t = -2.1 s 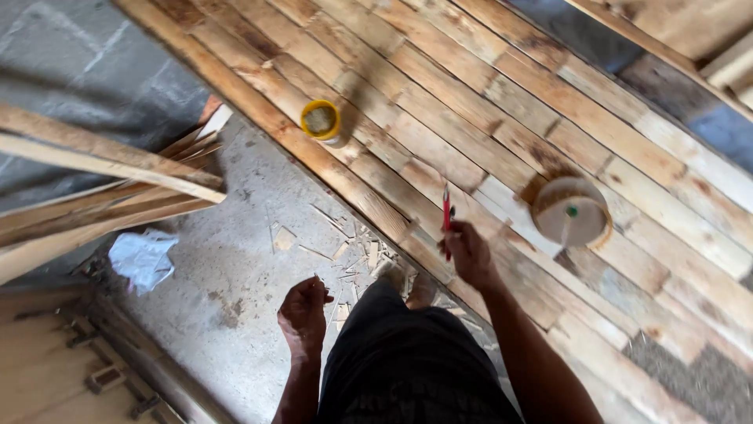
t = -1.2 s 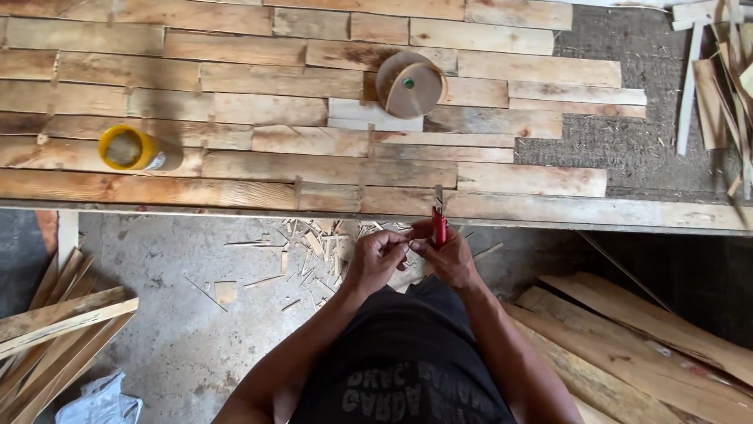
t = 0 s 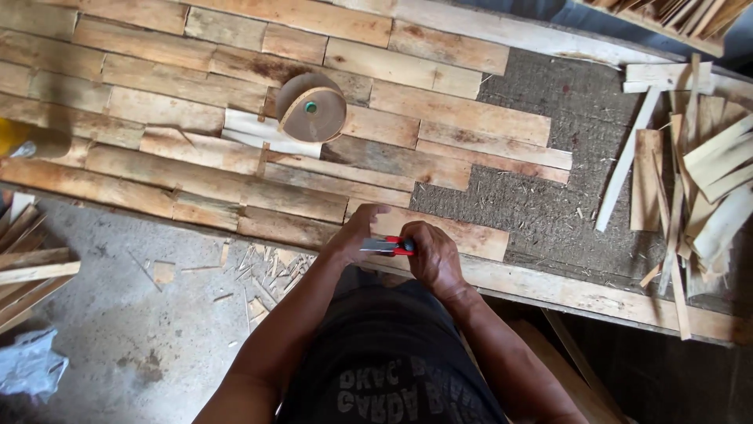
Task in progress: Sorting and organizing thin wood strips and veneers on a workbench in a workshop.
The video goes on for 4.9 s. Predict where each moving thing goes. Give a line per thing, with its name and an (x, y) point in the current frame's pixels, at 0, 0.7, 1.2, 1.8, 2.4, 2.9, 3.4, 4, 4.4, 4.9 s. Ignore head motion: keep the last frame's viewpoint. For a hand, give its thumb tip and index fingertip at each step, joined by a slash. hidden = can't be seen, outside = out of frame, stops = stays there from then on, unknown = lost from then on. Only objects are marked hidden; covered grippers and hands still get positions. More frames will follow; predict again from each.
red utility knife: (392, 245) (455, 125) (441, 92) (428, 92) (426, 93) (422, 96) (421, 94) (446, 76) (434, 92) (433, 97)
strip of brown paper tape: (394, 213) (442, 164) (438, 132) (432, 130) stops
left hand: (392, 245)/(384, 213) (437, 176)/(433, 178) (437, 139)/(432, 148) (431, 134)/(430, 147) (429, 129)/(421, 146) (420, 129)/(420, 145) (423, 137)/(417, 151) (421, 138)/(415, 149) (420, 134)/(413, 152) (429, 127)/(415, 146)
right hand: (407, 243)/(409, 235) (449, 144)/(459, 134) (445, 114)/(449, 100) (435, 109)/(441, 94) (433, 107)/(440, 93) (428, 103)/(437, 94) (431, 108)/(435, 93) (438, 105)/(453, 92) (428, 121)/(450, 103) (429, 118)/(451, 103)

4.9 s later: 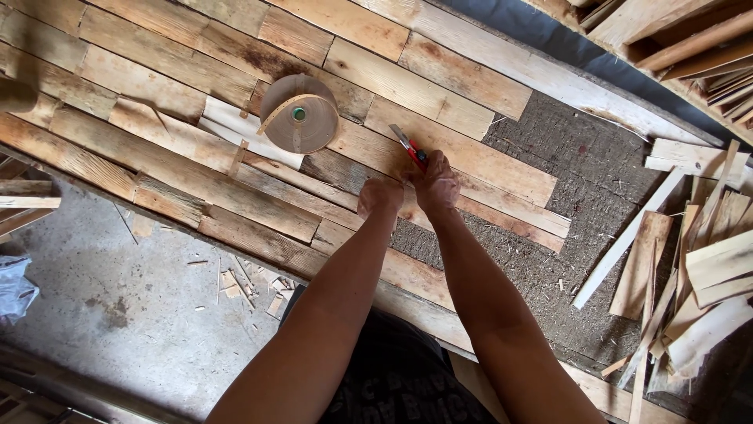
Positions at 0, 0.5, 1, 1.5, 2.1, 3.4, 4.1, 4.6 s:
red utility knife: (413, 150) (425, 181) (426, 184) (424, 185) (425, 189) (394, 170) (547, 286) (516, 294)
strip of brown paper tape: (404, 180) (393, 210) (396, 205) (396, 181) hidden hidden hidden hidden
left hand: (404, 177)/(386, 193) (397, 189)/(398, 188) (398, 181)/(395, 184) (401, 180)/(400, 179) (399, 176)/(399, 179) (249, 329)/(246, 324) (271, 243)/(237, 218) (303, 221)/(262, 188)
right hand: (404, 173)/(432, 160) (437, 191)/(438, 178) (441, 196)/(440, 184) (438, 196)/(436, 180) (437, 200)/(437, 183) (383, 172)/(396, 176) (532, 300)/(554, 305) (417, 248)/(426, 244)

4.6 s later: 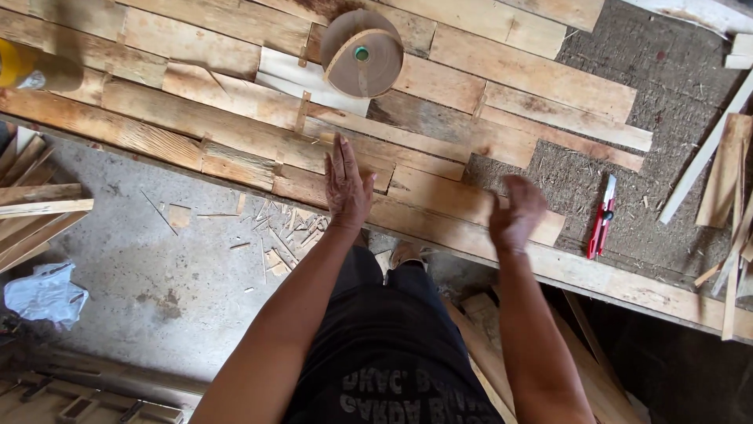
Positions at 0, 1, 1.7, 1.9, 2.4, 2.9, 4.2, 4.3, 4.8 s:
strip of brown paper tape: hidden hidden hidden hidden hidden hidden (396, 171) (396, 174) (393, 186)
left hand: (374, 174)/(339, 138) (371, 174)/(339, 144) (373, 177)/(340, 145) (373, 176)/(340, 145) (374, 175)/(339, 142) (373, 175)/(341, 140) (396, 181)/(394, 178) (397, 182)/(395, 179) (394, 192)/(393, 190)
right hand: (489, 186)/(500, 179) (392, 188)/(398, 173) (398, 186)/(398, 175) (420, 163)/(421, 137) (416, 162)/(421, 137) (418, 157)/(423, 134) (414, 160)/(407, 158) (405, 167)/(398, 165) (399, 186)/(402, 186)

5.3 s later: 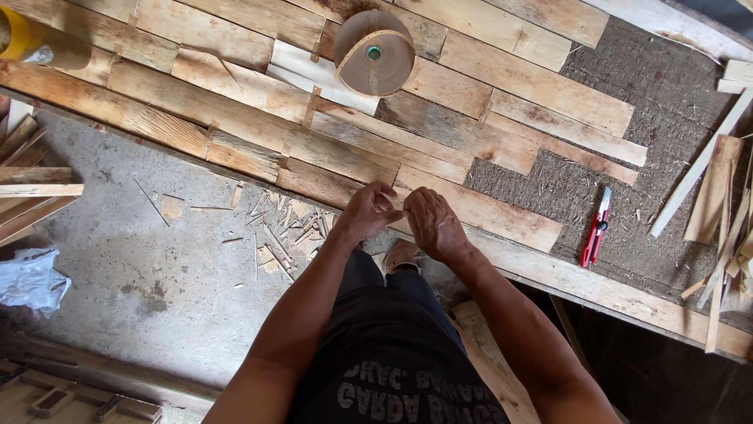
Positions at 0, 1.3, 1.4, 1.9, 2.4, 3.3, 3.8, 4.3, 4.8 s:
red utility knife: (597, 227) (597, 227) (597, 227) (597, 227) (597, 227) (597, 227) (597, 227) (597, 227) (584, 202)
strip of brown paper tape: (400, 211) (397, 172) (397, 171) (397, 166) (397, 164) (392, 164) (390, 166) (393, 163) (384, 169)
left hand: (402, 216)/(395, 196) (402, 168)/(396, 179) (400, 168)/(392, 180) (390, 161)/(384, 177) (384, 156)/(377, 178) (395, 167)/(381, 184) (383, 160)/(379, 184) (390, 186)/(379, 190) (381, 163)/(379, 180)
right hand: (406, 210)/(409, 208) (413, 157)/(404, 153) (413, 155)/(405, 153) (404, 151)/(402, 151) (399, 146)/(402, 150) (387, 159)/(409, 142) (383, 157)/(403, 134) (387, 150)/(405, 143) (558, 207)/(592, 205)

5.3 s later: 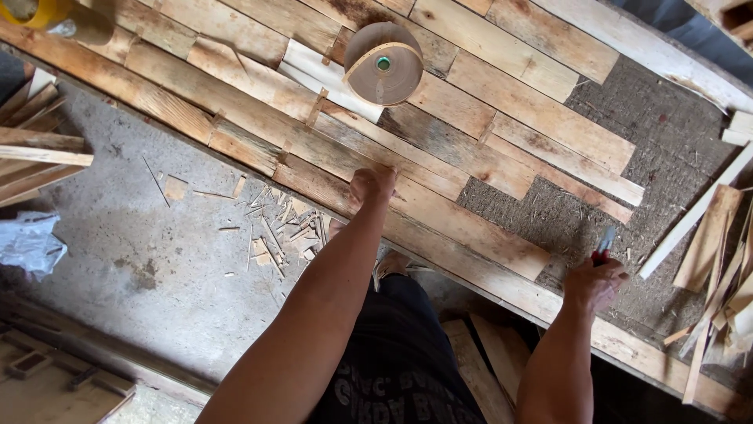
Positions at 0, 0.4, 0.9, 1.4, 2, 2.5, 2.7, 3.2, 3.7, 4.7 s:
red utility knife: (601, 252) (432, 174) hidden hidden (350, 169) (369, 140) (374, 141) (382, 128) (388, 135) (390, 179)
strip of brown paper tape: (395, 178) (391, 192) hidden hidden hidden hidden hidden (375, 168) (379, 171) (367, 192)
left hand: (395, 167)/(388, 189) (384, 166)/(380, 186) (386, 173)/(365, 177) (374, 166)/(365, 182) (374, 166)/(363, 180) (361, 171)/(356, 184) (363, 173)/(341, 182) (378, 164)/(346, 187) (381, 164)/(368, 182) (369, 177)/(367, 177)
right hand: (586, 263)/(612, 267) (433, 193)/(438, 166) (393, 175)/(369, 157) (391, 185)/(368, 160) (367, 169)/(358, 161) (383, 157)/(389, 126) (378, 159)/(392, 147) (373, 162)/(402, 142) (379, 163)/(404, 146) (402, 192)/(400, 171)

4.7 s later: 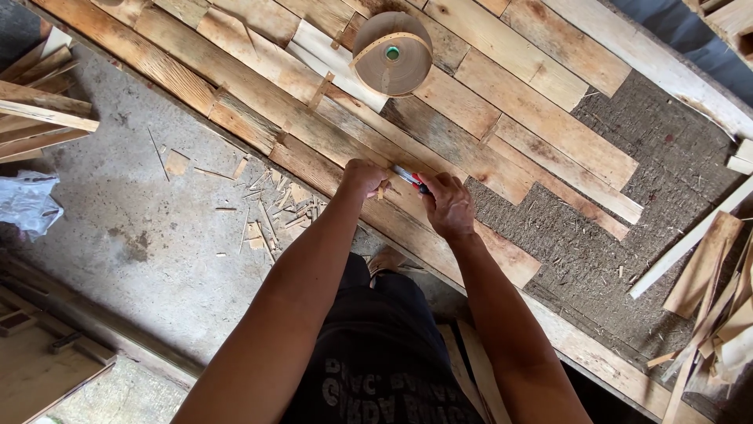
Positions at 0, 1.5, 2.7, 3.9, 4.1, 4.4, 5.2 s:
red utility knife: (415, 180) (560, 243) (514, 267) stops
strip of brown paper tape: (381, 190) (341, 210) (361, 210) (351, 213) (365, 191) (371, 187) (374, 178)
left hand: (386, 175)/(383, 175) (347, 192)/(348, 191) (364, 213)/(362, 215) (348, 219)/(353, 208) (365, 204)/(366, 205) (376, 187)/(371, 195) (369, 184)/(364, 192)
right hand: (420, 194)/(420, 173) (555, 252)/(571, 250) (360, 210)/(366, 197) (351, 212)/(362, 198) (363, 193)/(374, 180) (371, 176)/(379, 163) (372, 171)/(384, 159)

